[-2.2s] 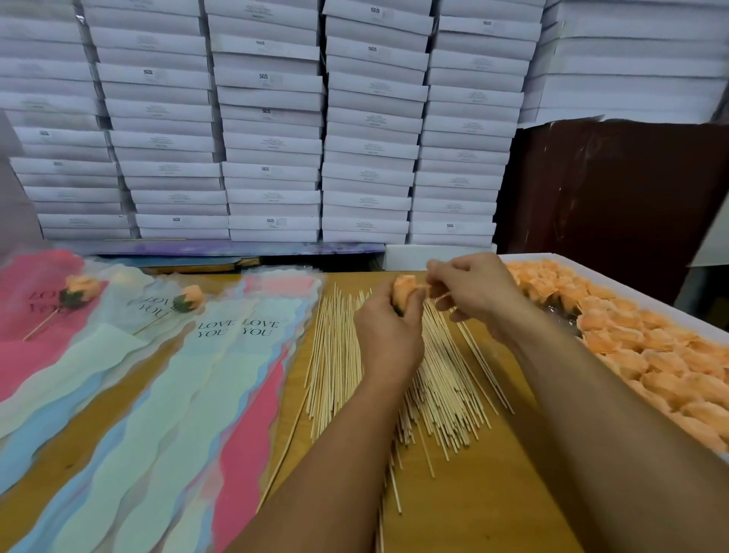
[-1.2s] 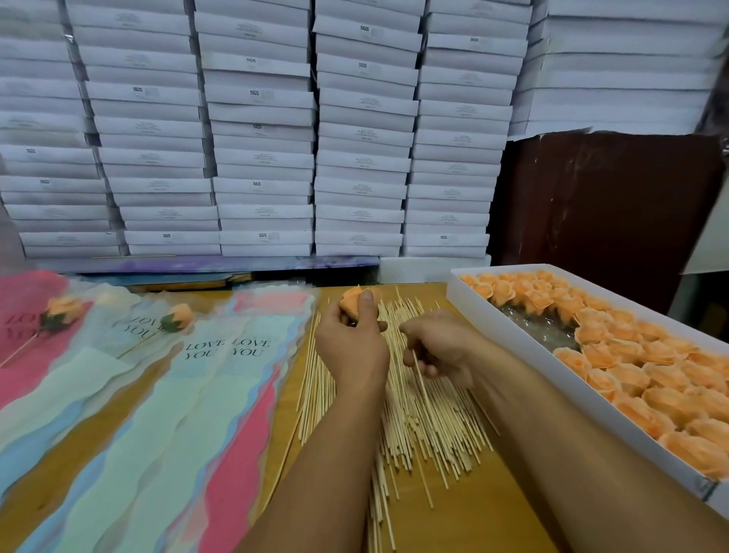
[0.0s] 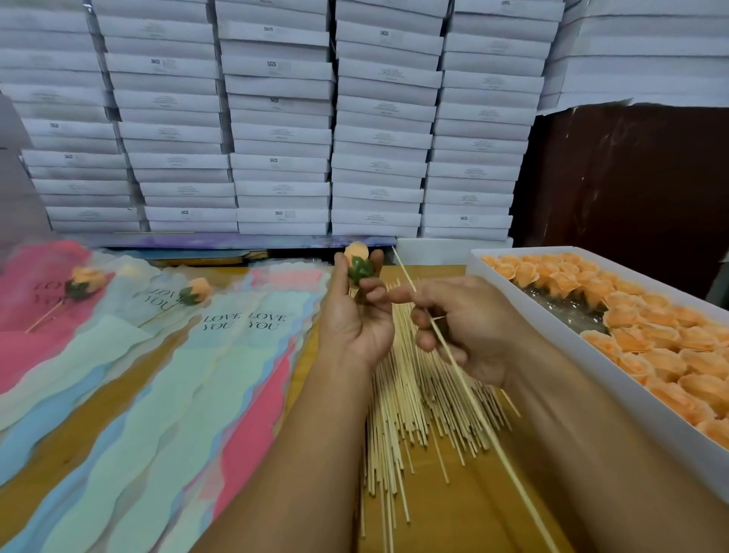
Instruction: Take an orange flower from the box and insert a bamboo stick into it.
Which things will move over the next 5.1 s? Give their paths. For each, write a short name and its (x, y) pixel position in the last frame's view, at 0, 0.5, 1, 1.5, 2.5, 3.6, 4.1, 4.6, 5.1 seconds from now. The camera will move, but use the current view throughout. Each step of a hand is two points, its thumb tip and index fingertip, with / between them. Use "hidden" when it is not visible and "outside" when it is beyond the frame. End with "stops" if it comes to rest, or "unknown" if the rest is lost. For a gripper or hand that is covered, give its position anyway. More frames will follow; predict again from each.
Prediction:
orange flower: (358, 260) (353, 261) (355, 260) (357, 259) (362, 261) (410, 255) (415, 269) (393, 282) (396, 228)
bamboo stick: (469, 393) (477, 396) (478, 395) (484, 394) (493, 393) (525, 387) (501, 388) (490, 394) (431, 375)
white LOVE YOU packaging bag: (160, 399) (160, 399) (160, 399) (160, 399) (160, 399) (160, 399) (160, 399) (132, 460) (266, 463)
left hand: (351, 252)/(375, 258) (337, 243)/(362, 260) (346, 242)/(363, 261) (346, 240)/(363, 263) (353, 244)/(365, 266) (383, 263)/(360, 275) (229, 291)/(221, 304) (219, 319)/(217, 331) (338, 322)/(332, 347)
right hand: (414, 293)/(387, 292) (394, 301)/(360, 262) (394, 306)/(352, 265) (399, 311)/(354, 269) (400, 309)/(357, 271) (438, 287)/(413, 286) (436, 298)/(415, 299) (420, 310)/(399, 314) (401, 289)/(387, 290)

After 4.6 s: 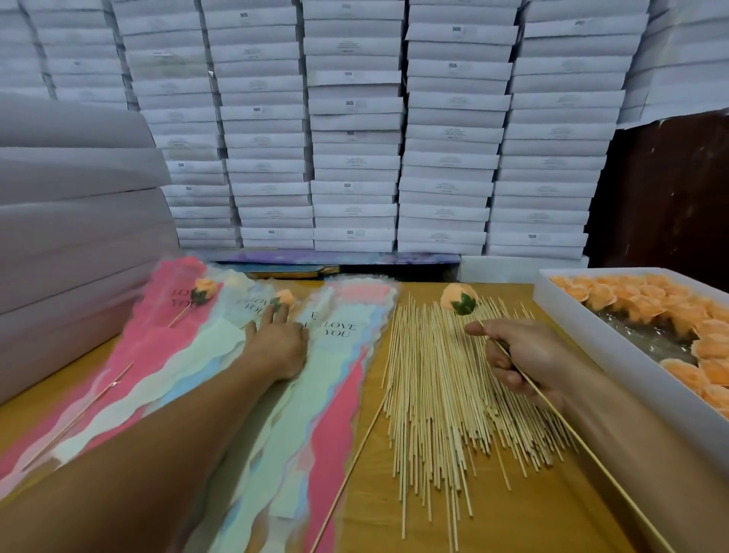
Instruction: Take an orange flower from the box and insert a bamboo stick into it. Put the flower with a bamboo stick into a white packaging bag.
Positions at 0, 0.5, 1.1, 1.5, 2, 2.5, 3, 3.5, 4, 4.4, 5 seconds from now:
orange flower: (459, 300) (463, 252) (451, 268) (433, 292) (439, 297) (396, 315) (375, 348) (442, 286) (479, 214) (492, 204) (506, 199)
bamboo stick: (556, 413) (494, 388) (519, 384) (528, 400) (541, 415) (502, 428) (486, 458) (542, 422) (477, 312) (449, 305) (457, 297)
white LOVE YOU packaging bag: (256, 428) (369, 430) (447, 392) (426, 412) (427, 426) (422, 421) (409, 443) (424, 439) (398, 473) (385, 464) (393, 468)
left hand: (304, 325)/(300, 335) (408, 333)/(403, 355) (428, 297)/(434, 307) (417, 329)/(396, 302) (400, 326)/(403, 320) (372, 323)/(375, 305) (372, 316)/(357, 291) (376, 317)/(391, 320) (401, 329)/(413, 337) (412, 340)/(423, 339) (411, 335)/(422, 342)
right hand: (484, 327)/(464, 330) (467, 307)/(454, 308) (473, 314)/(456, 316) (466, 334)/(450, 341) (470, 341)/(456, 348) (439, 372)/(426, 377) (421, 401)/(415, 412) (474, 341)/(463, 346) (472, 245)/(459, 250) (477, 236)/(471, 237) (489, 239)/(486, 235)

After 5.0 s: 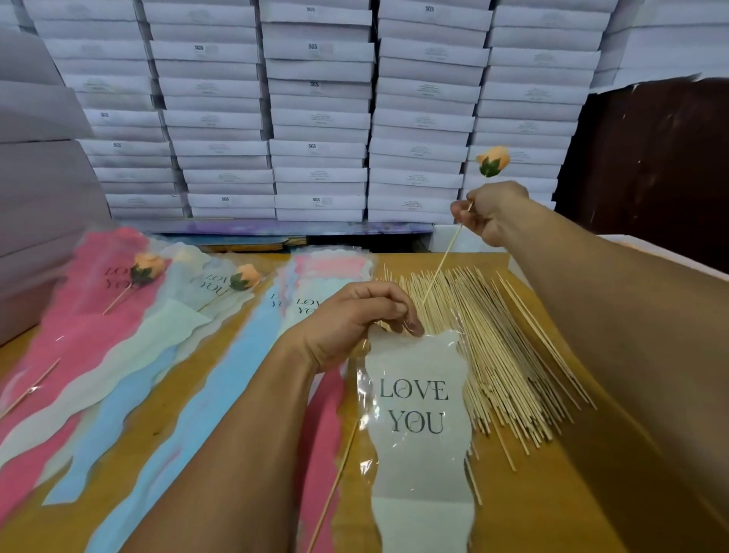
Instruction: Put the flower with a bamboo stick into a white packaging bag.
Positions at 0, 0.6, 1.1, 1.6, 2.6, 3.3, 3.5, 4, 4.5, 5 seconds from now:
orange flower: (492, 162) (424, 199) (406, 230) (447, 279) (429, 315) (413, 348) (399, 327) (386, 304) (430, 258) (345, 219)
bamboo stick: (439, 268) (420, 344) (431, 366) (447, 422) (467, 435) (422, 444) (428, 418) (414, 407) (417, 382) (313, 354)
white LOVE YOU packaging bag: (419, 485) (432, 486) (431, 477) (425, 509) (479, 473) (445, 462) (461, 440) (437, 422) (428, 404) (306, 382)
left hand: (404, 313)/(416, 320) (407, 303)/(418, 308) (406, 294)/(417, 293) (427, 324)/(436, 323) (427, 288)/(422, 296) (403, 270)/(398, 283) (381, 259)/(374, 277) (369, 241)/(365, 254) (411, 322)/(390, 343) (316, 322)/(304, 311)
right hand: (474, 206)/(469, 201) (411, 254)/(404, 258) (436, 257)/(399, 283) (439, 261)/(430, 260) (425, 273)/(419, 278) (419, 291)/(410, 317) (411, 339)/(410, 358) (401, 380)/(399, 353) (409, 318)/(404, 319) (418, 281)/(405, 307)

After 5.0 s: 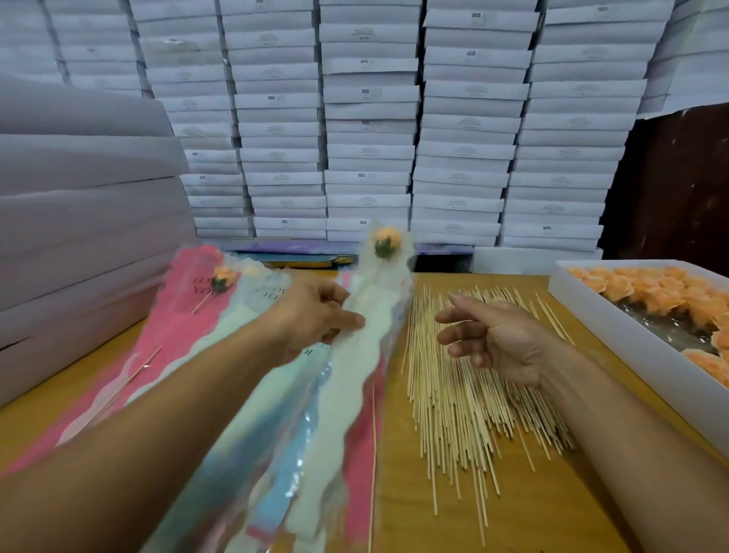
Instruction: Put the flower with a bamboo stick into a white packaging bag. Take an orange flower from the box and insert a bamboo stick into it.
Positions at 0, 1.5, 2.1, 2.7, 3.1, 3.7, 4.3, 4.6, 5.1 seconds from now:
orange flower: (386, 242) (207, 261) (214, 261) stops
white LOVE YOU packaging bag: (351, 365) (132, 384) (201, 320) stops
orange flower: hidden hidden hidden hidden hidden (718, 316) (702, 292) (562, 297) (453, 295)
left hand: (359, 327)/(349, 316) (200, 294)/(186, 290) (459, 284)/(462, 283) (488, 309)/(484, 301) (507, 315)/(505, 302) (500, 319)/(497, 309) (509, 313)/(502, 308) (570, 318)/(539, 287) (465, 300)/(459, 311)
right hand: (449, 295)/(437, 319) (438, 322)/(430, 334) (490, 291)/(482, 294) (502, 295)/(503, 283) (646, 301)/(674, 298) outside (691, 290)/(710, 292) (551, 277)/(568, 300) (481, 294)/(491, 314)

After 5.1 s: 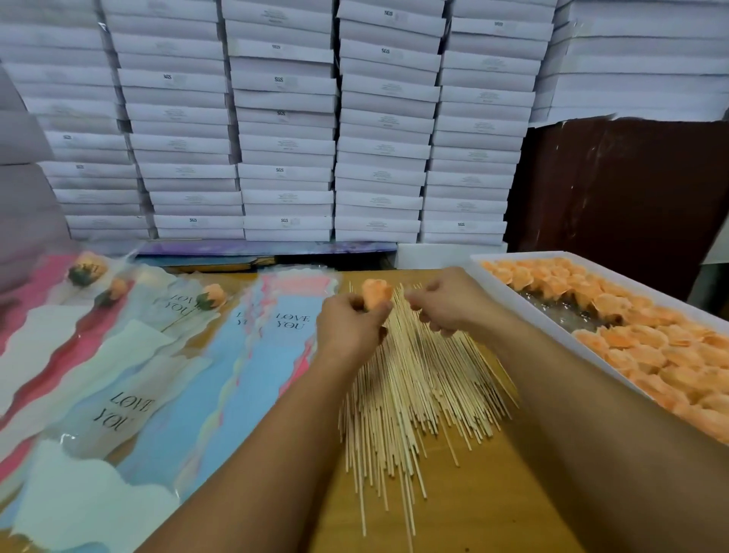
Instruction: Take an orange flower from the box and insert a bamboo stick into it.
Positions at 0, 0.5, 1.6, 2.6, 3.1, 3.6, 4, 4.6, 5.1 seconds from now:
orange flower: (376, 294) (339, 296) (328, 287) (347, 273) (350, 271) (350, 272) (350, 272) (352, 274) (365, 281)
bamboo stick: hidden (415, 399) (462, 393) (432, 401) (432, 400) (434, 400) (435, 400) (422, 407) (440, 402)
left hand: (388, 299)/(383, 310) (350, 298)/(352, 313) (332, 278)/(346, 290) (349, 266)/(364, 275) (351, 267)/(368, 275) (350, 268)/(367, 276) (352, 268)/(368, 276) (358, 277)/(371, 285) (354, 256)/(358, 286)
right hand: (403, 291)/(414, 310) (399, 340)/(400, 341) (386, 307)/(373, 317) (371, 307)/(357, 283) (372, 307)/(356, 280) (371, 306)/(356, 283) (372, 306)/(359, 281) (372, 309)/(361, 323) (379, 311)/(367, 316)

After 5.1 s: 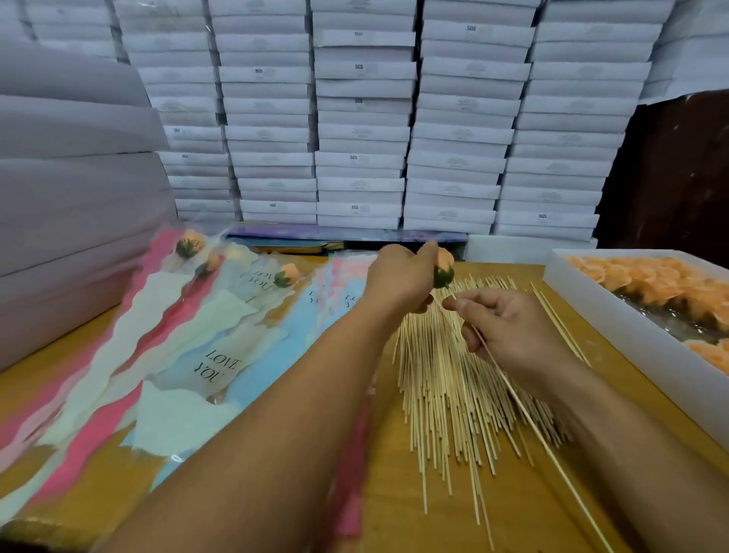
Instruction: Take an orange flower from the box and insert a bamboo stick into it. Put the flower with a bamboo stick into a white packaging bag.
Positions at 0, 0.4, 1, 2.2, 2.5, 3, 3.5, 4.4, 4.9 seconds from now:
orange flower: (440, 267) (440, 278) (434, 279) (470, 241) (467, 251) (461, 260) (459, 265) (478, 275) (476, 219)
bamboo stick: (515, 399) (529, 413) (528, 416) (484, 398) (454, 403) (513, 406) (506, 395) (501, 410) (514, 329)
white LOVE YOU packaging bag: (182, 410) (182, 410) (165, 406) (409, 320) (452, 358) (458, 371) (469, 377) (448, 415) (440, 430)
left hand: (429, 241)/(431, 272) (268, 293)/(268, 297) (253, 358)/(256, 335) (388, 262)/(382, 268) (419, 267)/(413, 263) (446, 247)/(436, 300) (417, 282)/(412, 283) (417, 302)/(405, 285) (432, 326)/(425, 294)
right hand: (453, 298)/(440, 303) (458, 307)/(446, 313) (455, 308)/(442, 314) (469, 286)/(461, 298) (460, 291)/(448, 298) (470, 297)/(456, 302) (469, 299)/(461, 307) (481, 306)/(472, 316) (474, 246)/(467, 246)

